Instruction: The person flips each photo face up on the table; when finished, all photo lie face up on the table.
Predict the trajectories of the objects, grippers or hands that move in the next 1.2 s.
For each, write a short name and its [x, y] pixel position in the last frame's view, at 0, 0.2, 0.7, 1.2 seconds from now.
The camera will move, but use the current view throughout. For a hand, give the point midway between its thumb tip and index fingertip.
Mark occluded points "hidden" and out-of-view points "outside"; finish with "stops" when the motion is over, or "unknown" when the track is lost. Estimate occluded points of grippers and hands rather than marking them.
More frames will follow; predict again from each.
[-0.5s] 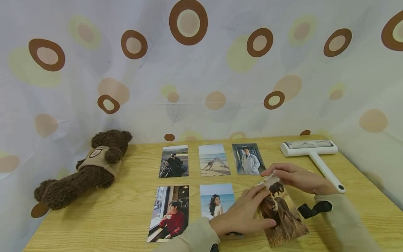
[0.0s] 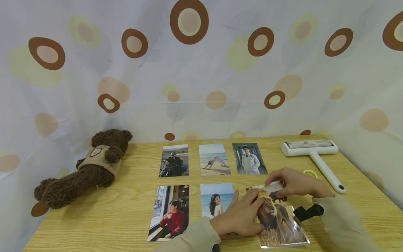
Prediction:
lion photo: [277, 216] [273, 210] [271, 204] [270, 205]

